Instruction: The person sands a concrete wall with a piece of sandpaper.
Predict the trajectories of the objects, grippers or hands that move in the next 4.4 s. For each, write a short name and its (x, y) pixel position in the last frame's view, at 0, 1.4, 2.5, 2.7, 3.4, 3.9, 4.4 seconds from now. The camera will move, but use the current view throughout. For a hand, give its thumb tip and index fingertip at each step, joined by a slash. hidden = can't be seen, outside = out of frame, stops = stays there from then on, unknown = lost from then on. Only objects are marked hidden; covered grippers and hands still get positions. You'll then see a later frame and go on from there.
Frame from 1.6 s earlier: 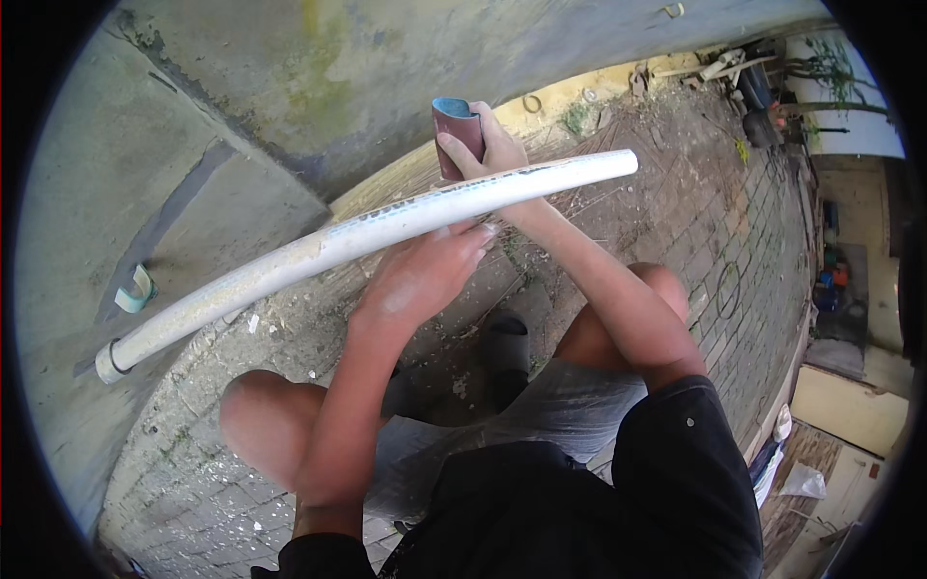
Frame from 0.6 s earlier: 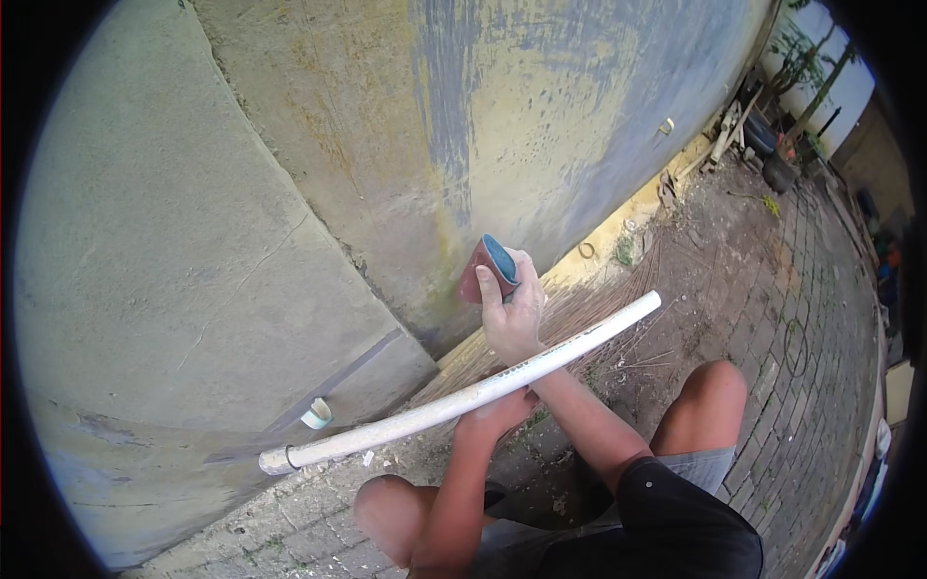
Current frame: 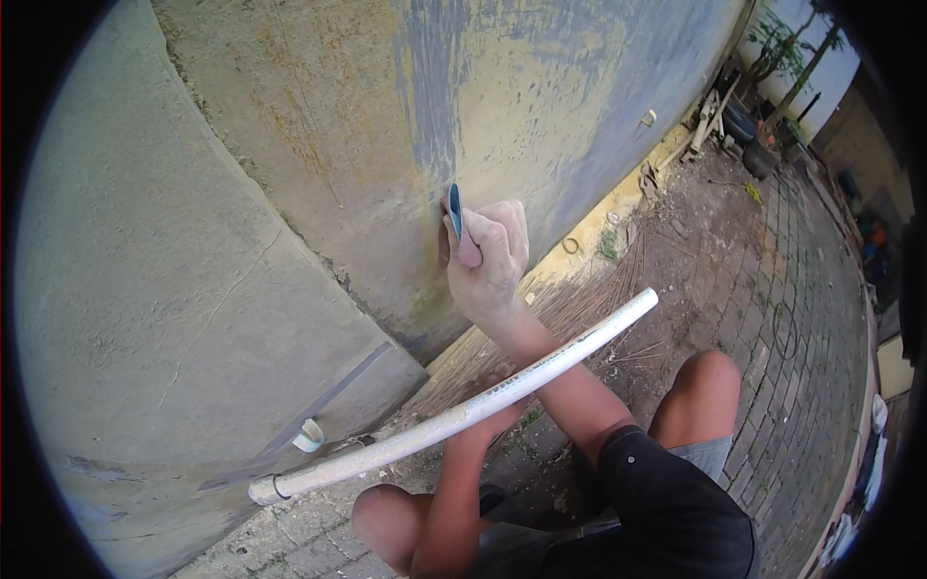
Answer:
folded reddish-brown sandpaper with blue backing: (458, 227) (459, 261) (411, 188) (460, 221) (465, 199) (485, 198) (476, 243)
left hand: (527, 393)/(515, 379) (510, 398)/(500, 389) (492, 401)/(488, 378) (502, 404)/(493, 379) (512, 399)/(503, 374) (516, 392)/(502, 385) (508, 397)/(507, 382)
right hand: (452, 221)/(460, 218) (443, 252)/(456, 242) (411, 198)/(434, 207) (454, 228)/(477, 221) (439, 188)/(463, 188) (469, 184)/(488, 194) (451, 222)/(472, 227)

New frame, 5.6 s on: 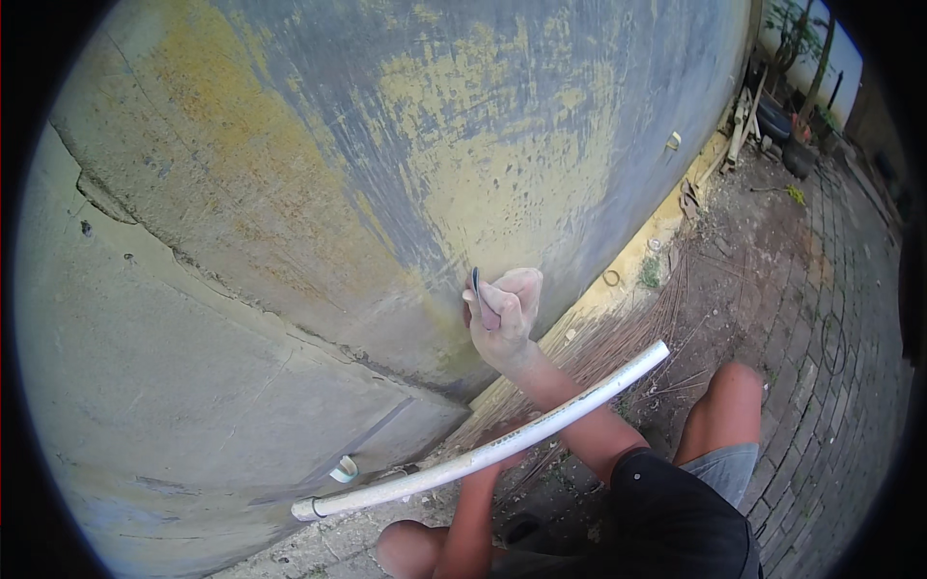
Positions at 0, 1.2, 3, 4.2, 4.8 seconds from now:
folded reddish-brown sandpaper with blue backing: (479, 298) (464, 270) (527, 369) (501, 386) (496, 403)
left hand: (533, 439)/(533, 419) (515, 457)/(519, 443) (498, 404)/(493, 402) (515, 388)/(489, 366) (494, 396)/(477, 376)
right hand: (458, 284)/(476, 290) (443, 258)/(459, 254) (523, 356)/(525, 353) (511, 402)/(509, 373) (499, 404)/(496, 381)

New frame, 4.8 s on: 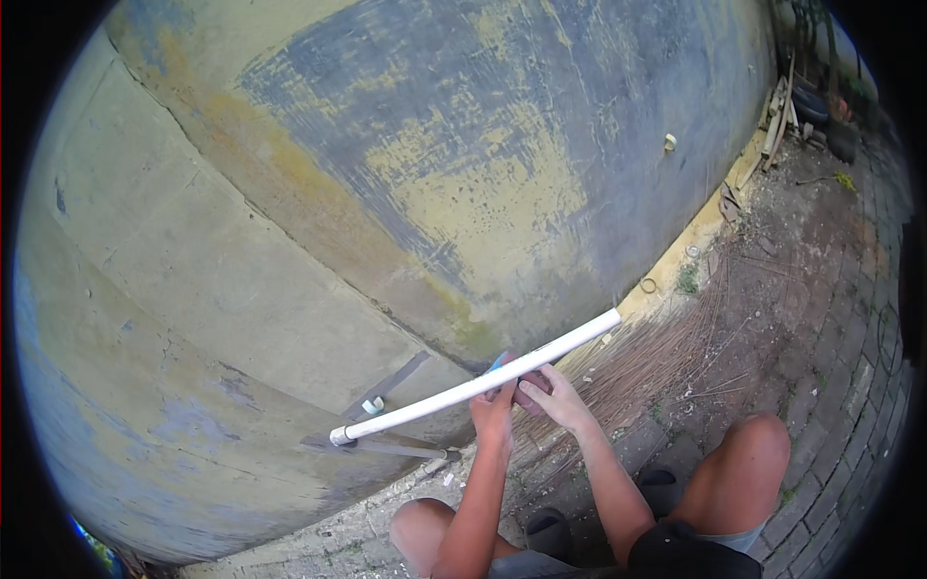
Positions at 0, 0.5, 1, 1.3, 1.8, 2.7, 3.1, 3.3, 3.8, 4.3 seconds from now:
folded reddish-brown sandpaper with blue backing: (519, 385) (507, 377) (494, 380) (506, 378) (536, 361) (568, 165) (531, 139) (543, 169) (522, 122) (524, 151)
left hand: (514, 376)/(505, 361) (506, 376)/(506, 367) (485, 371)/(493, 370) (500, 373)/(484, 366) (531, 369)/(523, 354) (583, 362)/(578, 324) (537, 372)/(537, 334) (545, 353)/(556, 340) (536, 373)/(556, 381) (534, 373)/(552, 381)
right hand: (521, 386)/(523, 369) (530, 374)/(539, 354) (500, 397)/(504, 373) (508, 394)/(516, 359) (531, 376)/(539, 348) (547, 162)/(563, 151) (514, 130)/(539, 127) (529, 158)/(548, 158) (514, 120)/(527, 126) (515, 147)/(531, 154)

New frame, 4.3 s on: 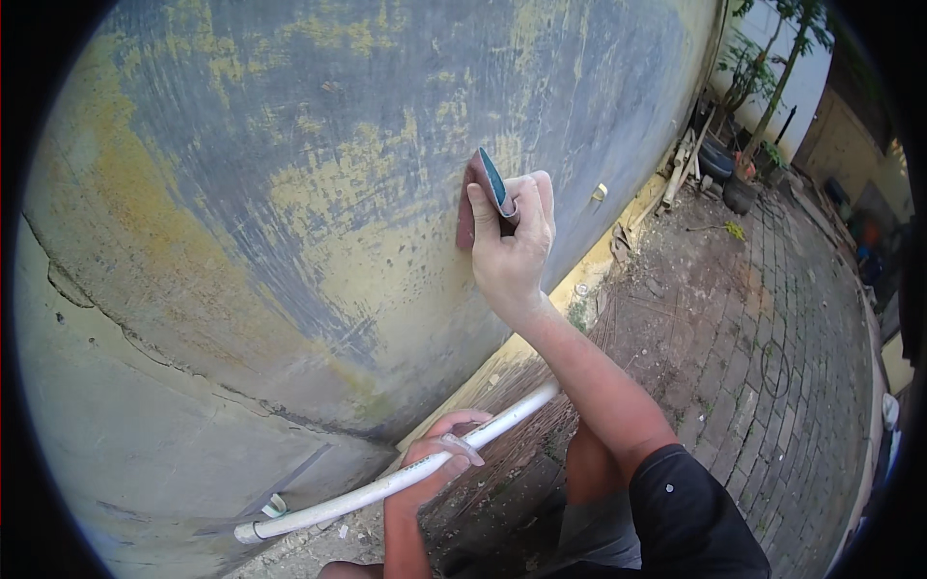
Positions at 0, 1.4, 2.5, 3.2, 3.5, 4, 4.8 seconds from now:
folded reddish-brown sandpaper with blue backing: (484, 197) (487, 198) (463, 208) (478, 223) (480, 218) (448, 224) (423, 206)
left hand: (470, 463)/(482, 461) (478, 463)/(485, 464) (471, 469)/(478, 463) (481, 475)/(484, 473) (480, 471)/(482, 470) (481, 465)/(491, 454) (490, 453)/(497, 430)
right hand: (473, 189)/(492, 203) (480, 180)/(493, 195) (460, 185)/(479, 205) (467, 221)/(479, 222) (457, 223)/(476, 207) (427, 225)/(451, 227) (399, 205)/(417, 213)

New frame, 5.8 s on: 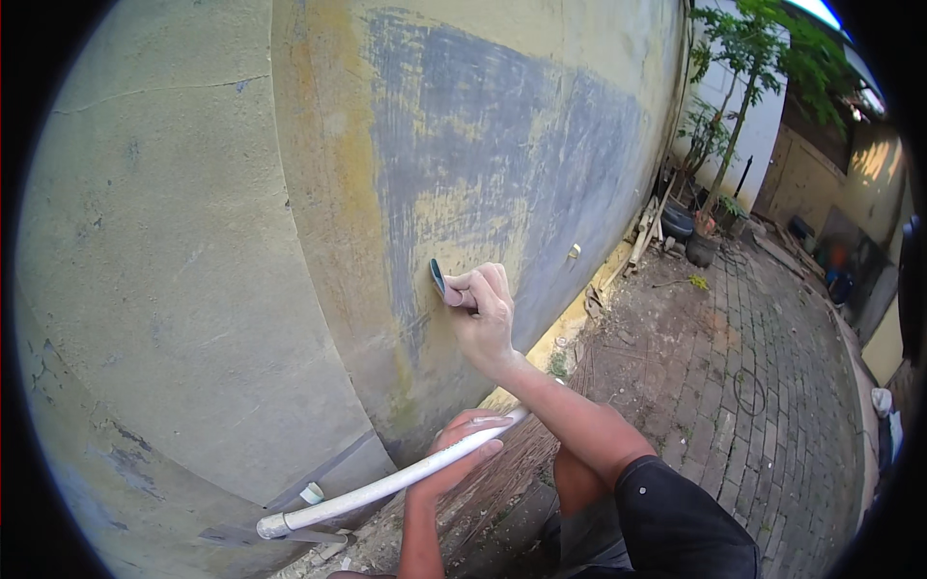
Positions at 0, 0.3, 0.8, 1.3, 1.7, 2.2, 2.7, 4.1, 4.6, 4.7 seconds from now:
folded reddish-brown sandpaper with blue backing: (449, 287) (461, 179) (449, 190) (439, 218) (465, 182) (468, 160) (451, 236) (534, 112) (462, 238) (491, 272)
left hand: (502, 444)/(509, 423) (504, 453)/(511, 431) (503, 453)/(508, 427) (505, 454)/(510, 426) (509, 454)/(514, 428) (510, 448)/(515, 423) (515, 451)/(520, 425) (494, 466)/(472, 441) (490, 482)/(478, 456) (493, 487)/(480, 461)
right hand: (444, 278)/(459, 287) (443, 184)/(458, 185) (437, 194)/(445, 196) (422, 220)/(436, 223) (446, 182)/(463, 189) (441, 150)/(463, 163) (439, 228)/(457, 236) (516, 96)/(522, 105) (459, 234)/(470, 229) (490, 269)/(496, 264)

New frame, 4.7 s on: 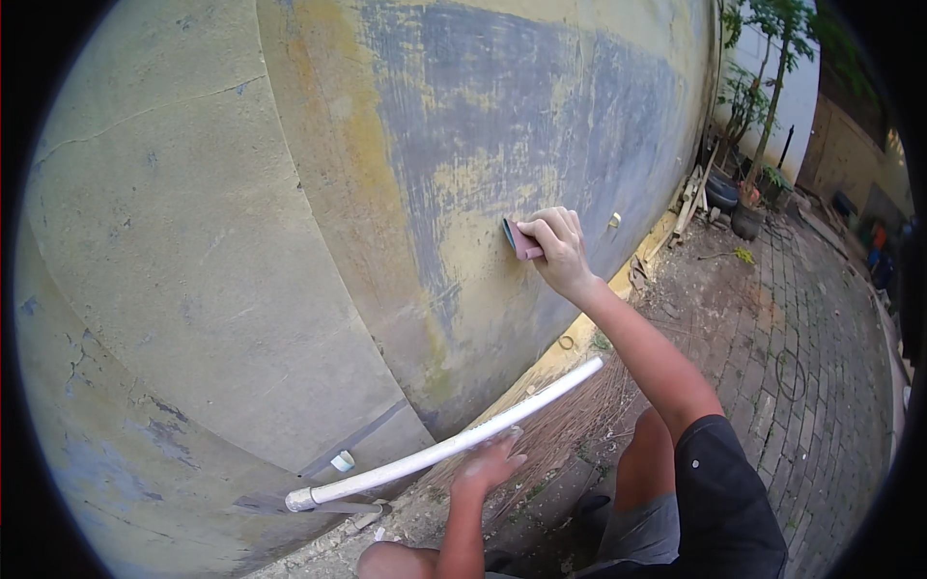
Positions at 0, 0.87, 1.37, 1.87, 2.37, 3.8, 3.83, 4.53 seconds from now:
folded reddish-brown sandpaper with blue backing: (521, 240) (503, 204) (444, 315) (455, 279) (556, 249) (472, 304) (472, 329) (510, 324)
left hand: (526, 459)/(515, 433) (526, 478)/(515, 449) (528, 485)/(521, 459) (523, 483)/(516, 457) (530, 486)/(524, 460) (542, 487)/(551, 477) (541, 488)/(551, 479) (529, 501)/(540, 493)
right hand: (521, 237)/(526, 232) (490, 204)/(503, 195) (462, 315)/(462, 313) (467, 286)/(470, 278) (553, 239)/(555, 235) (459, 310)/(465, 318) (461, 324)/(468, 333) (505, 313)/(520, 313)

